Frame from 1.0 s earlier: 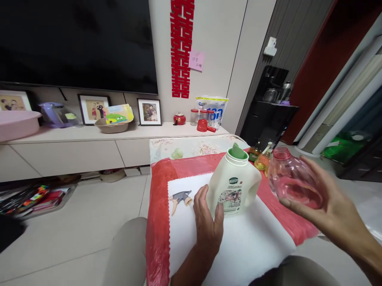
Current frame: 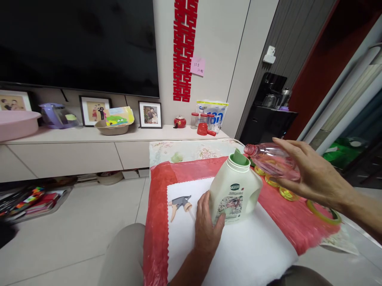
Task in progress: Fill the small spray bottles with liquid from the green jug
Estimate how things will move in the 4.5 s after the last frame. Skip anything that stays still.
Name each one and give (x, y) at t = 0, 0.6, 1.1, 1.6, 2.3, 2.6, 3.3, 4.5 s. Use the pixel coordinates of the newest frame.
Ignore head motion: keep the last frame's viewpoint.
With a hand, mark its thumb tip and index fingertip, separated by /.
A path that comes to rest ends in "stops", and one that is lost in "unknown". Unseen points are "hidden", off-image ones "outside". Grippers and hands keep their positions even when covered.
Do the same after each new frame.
pink transparent spray bottle: (273, 160) (272, 157) (271, 155) (273, 154) (274, 152) (274, 151) (275, 150) (276, 146)
right hand: (274, 173)/(273, 139) (274, 168)/(270, 137) (277, 166)/(268, 137) (279, 164)/(268, 137) (280, 162)/(270, 133) (281, 161)/(271, 133) (282, 158)/(271, 135) (287, 153)/(273, 133)

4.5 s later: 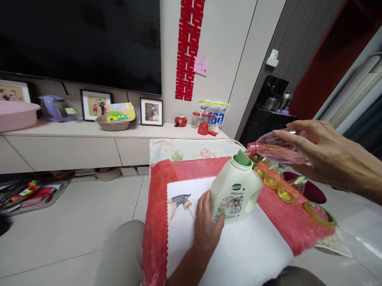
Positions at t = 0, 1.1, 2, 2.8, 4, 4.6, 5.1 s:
pink transparent spray bottle: (279, 148) (280, 145) (277, 143) (272, 140) (273, 139) (295, 184) (269, 245)
left hand: (217, 214)/(209, 193) (217, 214)/(209, 193) (217, 214)/(209, 193) (217, 214)/(209, 193) (217, 214)/(209, 193) (212, 209)/(206, 193) (189, 205)/(190, 196)
right hand: (289, 155)/(276, 135) (291, 150)/(274, 135) (289, 148)/(268, 135) (290, 140)/(261, 135) (286, 141)/(260, 133) (286, 198)/(298, 158) (261, 262)/(272, 219)

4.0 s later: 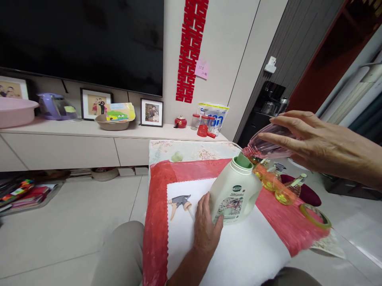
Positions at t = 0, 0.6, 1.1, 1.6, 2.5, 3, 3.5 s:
pink transparent spray bottle: (272, 142) (292, 185) (268, 244) (250, 259) (237, 260) (230, 254) (229, 257)
grey and peach spray head: (180, 203) (180, 203) (179, 203) (178, 203) (151, 192) (191, 211) (194, 215)
left hand: (217, 215)/(209, 194) (212, 210)/(206, 194) (189, 206)/(190, 197) (187, 213)/(186, 206) (156, 200)/(154, 193) (202, 225)/(192, 213) (206, 233)/(198, 216)
right hand: (285, 145)/(260, 137) (284, 199)/(295, 161) (260, 261)/(270, 219) (244, 275)/(252, 235) (234, 277)/(240, 235) (227, 272)/(235, 229) (227, 279)/(233, 232)

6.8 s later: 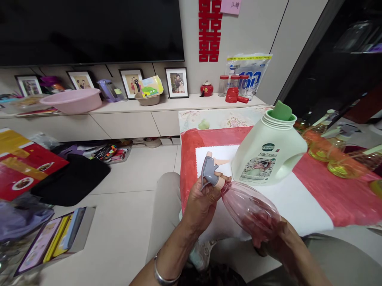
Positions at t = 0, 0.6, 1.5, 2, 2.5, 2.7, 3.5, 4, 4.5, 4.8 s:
pink transparent spray bottle: (251, 209) (250, 206) (200, 150) (213, 128) stops
grey and peach spray head: (211, 171) (209, 170) (157, 133) (205, 106) (215, 112) stops
yellow ribbed spray bottle: (347, 164) (347, 164) (347, 164) (347, 164) (347, 164) (347, 164) (347, 164) (356, 163) outside (290, 199)
grey and green spray head: (373, 151) (373, 151) (373, 151) (373, 151) (373, 151) (373, 151) (373, 151) outside outside (337, 150)
left hand: (224, 187)/(221, 176) (222, 186)/(219, 174) (177, 141)/(164, 129) (210, 113)/(208, 110) (216, 121)/(214, 118) (215, 126)/(209, 119) (220, 164)/(219, 156) (220, 164)/(218, 157) (221, 164)/(221, 156) (243, 165)/(246, 160)
right hand: (277, 216)/(253, 197) (278, 215)/(257, 192) (305, 204)/(285, 181) unknown

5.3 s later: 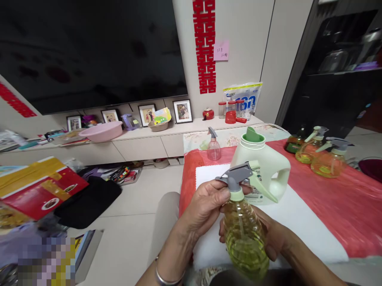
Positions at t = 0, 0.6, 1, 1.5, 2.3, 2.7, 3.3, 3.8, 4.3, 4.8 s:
yellow ribbed spray bottle: (245, 237) (238, 227) (233, 226) (252, 247) (348, 161) (321, 137) (299, 130) (290, 129) (285, 126) (285, 125)
grey and green spray head: (242, 177) (226, 177) (216, 173) (188, 164) (203, 172) (205, 172) stops
left hand: (235, 192)/(244, 190) (230, 191)/(234, 182) (226, 187)/(221, 176) (191, 165)/(192, 163) (209, 173)/(209, 176) (210, 174)/(210, 176) (211, 175)/(210, 178) stops
right hand: (273, 260)/(223, 215) (260, 251)/(222, 207) (248, 251)/(218, 207) outside/(233, 223) (326, 184)/(333, 138) (305, 153)/(310, 115) (301, 142)/(292, 108) (299, 134)/(283, 109) (299, 130)/(280, 107) (300, 129)/(277, 107)

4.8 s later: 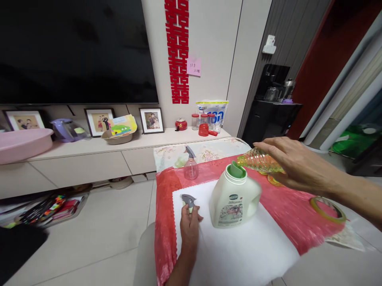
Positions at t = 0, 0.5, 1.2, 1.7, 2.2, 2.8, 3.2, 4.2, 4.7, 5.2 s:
yellow ribbed spray bottle: (261, 160) (260, 161) (261, 159) (262, 157) (263, 156) (263, 155) (263, 154) (261, 153) (259, 153) (255, 155)
right hand: (273, 167)/(255, 146) (274, 166)/(254, 147) (273, 163)/(254, 145) (275, 159)/(255, 142) (274, 158)/(258, 142) (274, 156)/(258, 140) (274, 154)/(257, 140) (277, 148)/(256, 139) (275, 149)/(253, 141) (269, 150)/(249, 146)

